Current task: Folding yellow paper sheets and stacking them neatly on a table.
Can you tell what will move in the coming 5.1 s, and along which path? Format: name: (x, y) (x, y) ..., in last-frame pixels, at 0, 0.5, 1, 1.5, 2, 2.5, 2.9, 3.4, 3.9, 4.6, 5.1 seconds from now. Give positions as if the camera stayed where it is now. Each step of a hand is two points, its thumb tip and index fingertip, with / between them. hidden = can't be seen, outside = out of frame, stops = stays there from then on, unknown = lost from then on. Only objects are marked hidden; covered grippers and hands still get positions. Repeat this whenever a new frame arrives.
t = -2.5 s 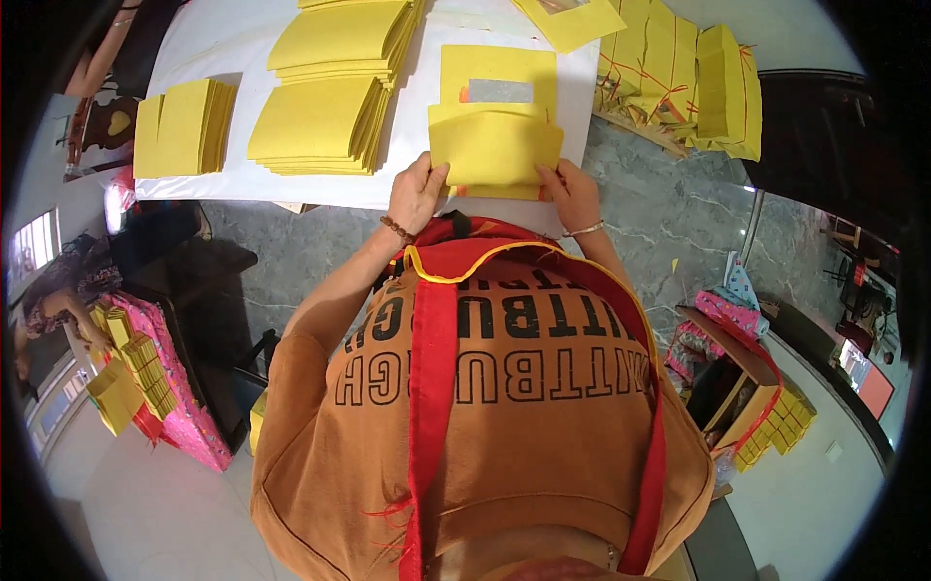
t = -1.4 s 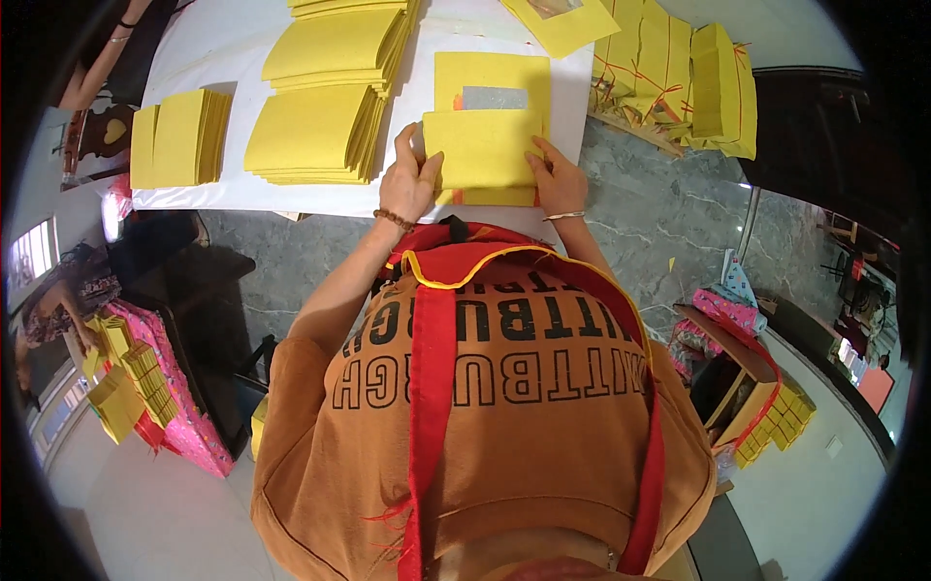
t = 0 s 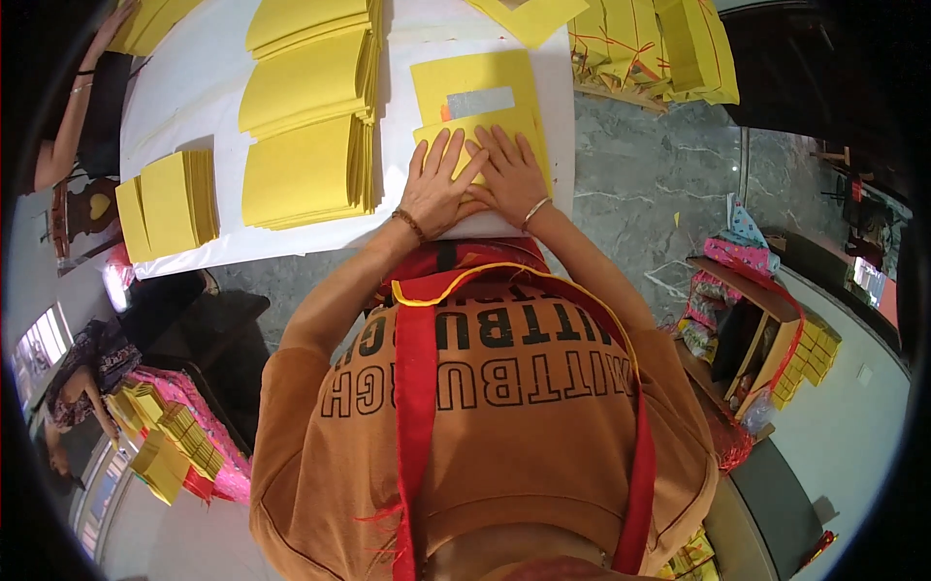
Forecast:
yellow paper sheets with silver foil: (477, 154) (473, 153) (513, 173) (316, 167) (314, 166) hidden hidden hidden hidden hidden hidden
stack of folded yellow paper: (305, 174) (305, 174) (305, 174) (305, 174) (305, 174) (319, 166) (316, 180) (319, 217) (339, 200) (331, 208) (319, 207)
left hand: (484, 204)/(482, 151) (487, 196)/(491, 150) (465, 167)/(489, 135) (281, 195)/(300, 149) (287, 212)/(297, 160) (285, 177)/(280, 172) (290, 191)/(296, 182) (299, 238)/(248, 205) (347, 234)/(272, 182) (266, 261)/(264, 191) (353, 235)/(306, 190)
right hand: (469, 189)/(472, 142) (504, 157)/(520, 119) (539, 162)/(540, 124) (523, 152)/(521, 129) (501, 147)/(502, 118) (349, 155)/(357, 132) (349, 169)/(348, 135) (369, 218)/(359, 122) (395, 212)/(382, 110) (381, 200)/(367, 155) (465, 169)/(397, 129)

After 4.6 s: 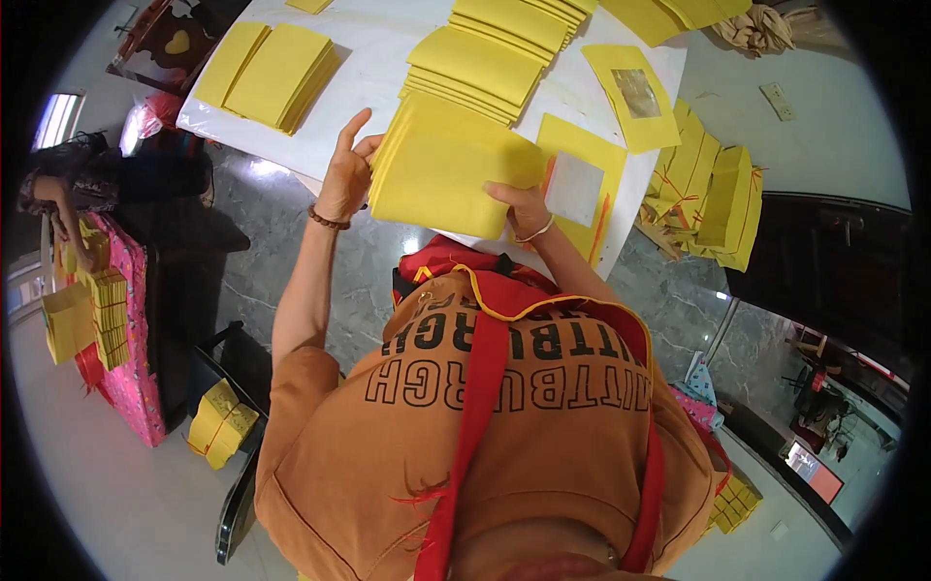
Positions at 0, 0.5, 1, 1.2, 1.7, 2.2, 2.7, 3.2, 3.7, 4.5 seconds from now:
stack of folded yellow paper: (454, 168) (449, 160) (463, 170) (471, 158) (572, 193) (555, 198) (546, 201) (542, 202) (531, 202) (416, 151)
left hand: (355, 173)/(381, 120) (442, 205)/(418, 145) (445, 214)/(418, 141) (461, 203)/(428, 147) (528, 161)/(536, 148) (524, 158)/(527, 114) (537, 170)/(520, 121) (549, 179)/(513, 123) (534, 180)/(499, 124) (380, 153)/(390, 140)
right hand: (480, 193)/(485, 153) (571, 206)/(521, 150) (466, 218)/(487, 135) (469, 203)/(493, 138) (583, 181)/(550, 158) (562, 179)/(526, 162) (559, 174)/(515, 157) (558, 180)/(515, 161) (552, 184)/(509, 168) (493, 151)/(485, 148)

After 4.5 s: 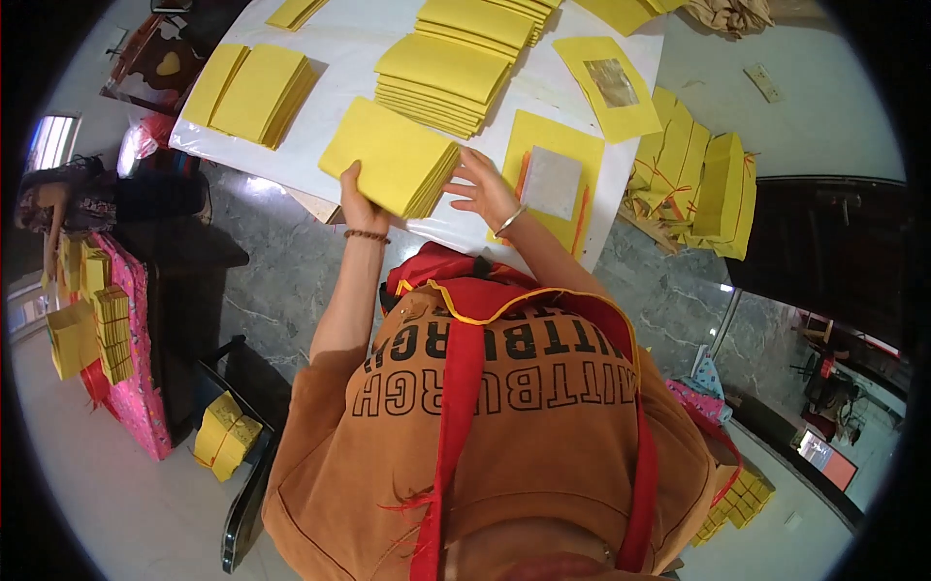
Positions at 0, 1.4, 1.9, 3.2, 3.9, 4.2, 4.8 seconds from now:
stack of folded yellow paper: (390, 157) (399, 136) stops
left hand: (358, 161)/(368, 148) (502, 218)/(504, 186) (517, 236)/(525, 208) (516, 203)/(506, 207) (515, 203)/(512, 209) (520, 209)/(514, 215) (519, 246)/(551, 225)
right hand: (464, 151)/(460, 149) (592, 212)/(594, 203) (569, 210)/(574, 192) (602, 220)/(588, 208) (572, 230)/(582, 207) (573, 233)/(579, 212) (588, 233)/(592, 216)

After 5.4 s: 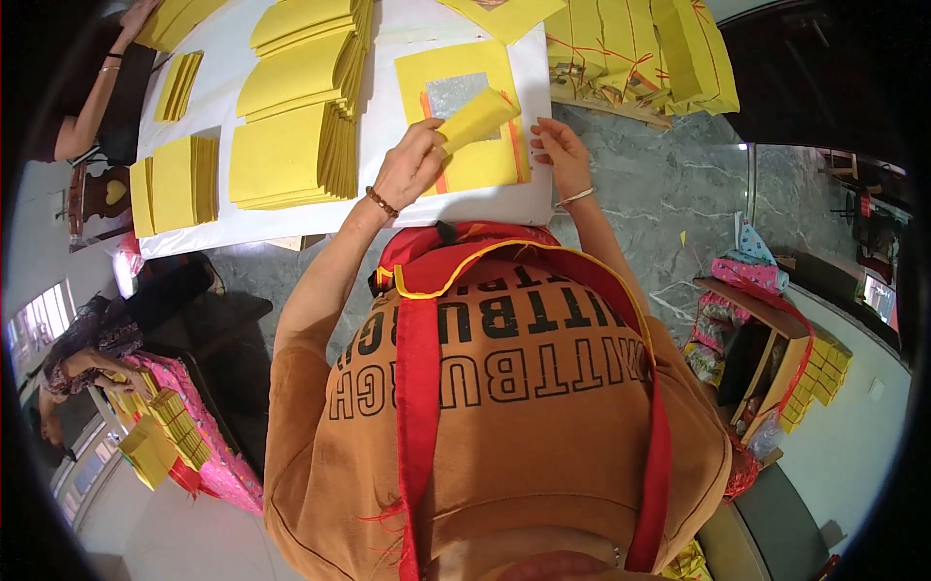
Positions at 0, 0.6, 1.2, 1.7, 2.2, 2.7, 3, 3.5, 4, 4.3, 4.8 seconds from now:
yellow paper sheets with silver foil: (464, 112) (462, 107) (470, 142) (473, 149) (471, 124) (464, 123) (464, 123) (462, 118) (460, 122) (461, 121) (458, 113)
left hand: (445, 156)/(447, 144) (418, 148)/(416, 130) (434, 187)/(434, 154) (441, 194)/(441, 165) (435, 140)/(428, 149) (431, 132)/(414, 139) (432, 130)/(410, 140) (433, 131)/(420, 105) (498, 159)/(496, 117) (499, 161)/(496, 119) (438, 121)/(440, 93)
right hand: (543, 132)/(538, 119) (499, 131)/(501, 113) (517, 177)/(521, 166) (516, 180)/(517, 170) (508, 147)/(515, 132) (505, 132)/(513, 122) (506, 133)/(516, 122) (504, 129)/(515, 117) (503, 130)/(510, 120) (502, 126)/(516, 103) (452, 144)/(463, 103)

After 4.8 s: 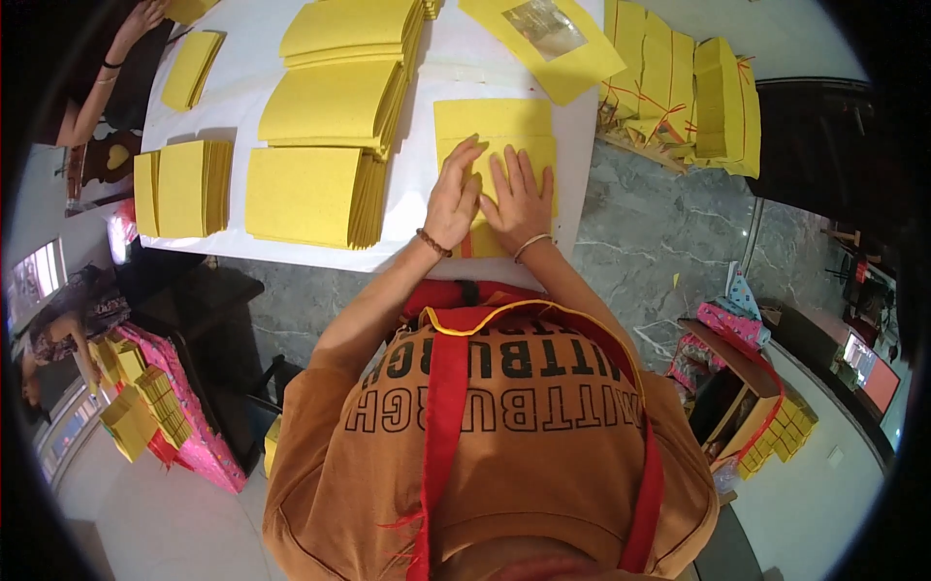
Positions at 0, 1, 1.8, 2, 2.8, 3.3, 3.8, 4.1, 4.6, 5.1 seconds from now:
yellow paper sheets with silver foil: (496, 174) (492, 173) (432, 101) (424, 134) (481, 107) stops
yellow paper sheets with silver foil: (495, 119) (495, 119) (493, 163) (494, 163) (589, 193) (530, 206) (501, 234) (502, 235) (503, 211) (498, 208)
left hand: (475, 180)/(481, 148) (484, 208)/(490, 167) (426, 148)/(427, 130) (428, 170)/(428, 155) (488, 145)/(477, 103) (459, 227)/(495, 219) (456, 251)/(473, 234) (464, 260)/(473, 232) (464, 233)/(461, 219) (456, 215)/(436, 179)
right hand: (482, 198)/(500, 157) (490, 200)/(513, 146) (541, 166)/(562, 149) (529, 165)/(558, 147) (608, 223)/(614, 208) (563, 218)/(565, 201) (550, 267)/(539, 249) (531, 265)/(525, 248) (537, 235)/(543, 212) (534, 227)/(537, 211)

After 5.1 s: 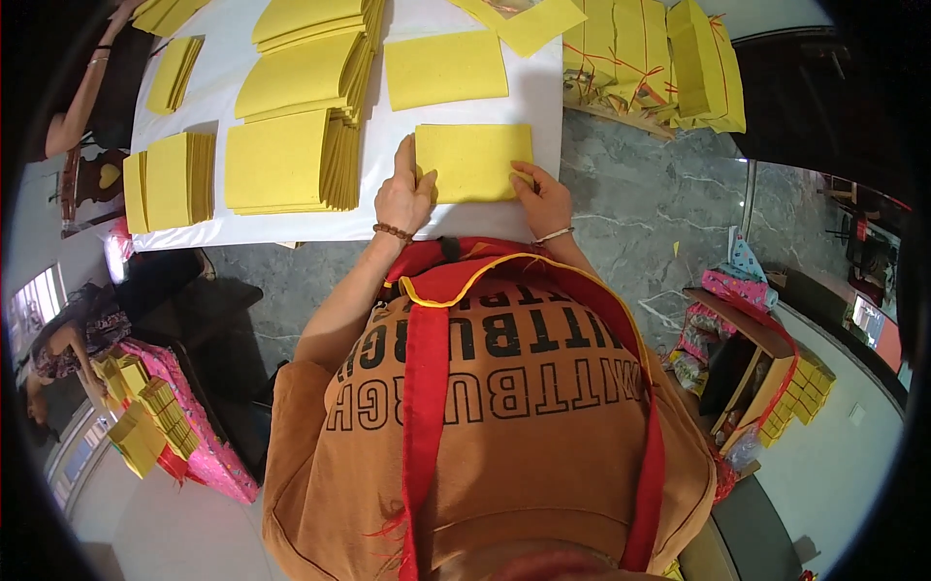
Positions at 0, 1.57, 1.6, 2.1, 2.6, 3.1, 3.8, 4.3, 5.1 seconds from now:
left hand: (434, 175)/(411, 143) (445, 171)/(434, 176) (445, 169)/(433, 174) (437, 163)/(420, 165) (472, 184)/(463, 146) (497, 203)/(501, 161) (491, 202)/(504, 164) (485, 192)/(498, 157) (459, 219)/(461, 173)
right hand: (515, 180)/(517, 165) (514, 177)/(521, 171) (513, 177)/(522, 168) (515, 173)/(543, 137) (513, 171)/(519, 147) (517, 175)/(522, 153) (517, 181)/(523, 159) (473, 204)/(460, 171) (467, 192)/(475, 149)

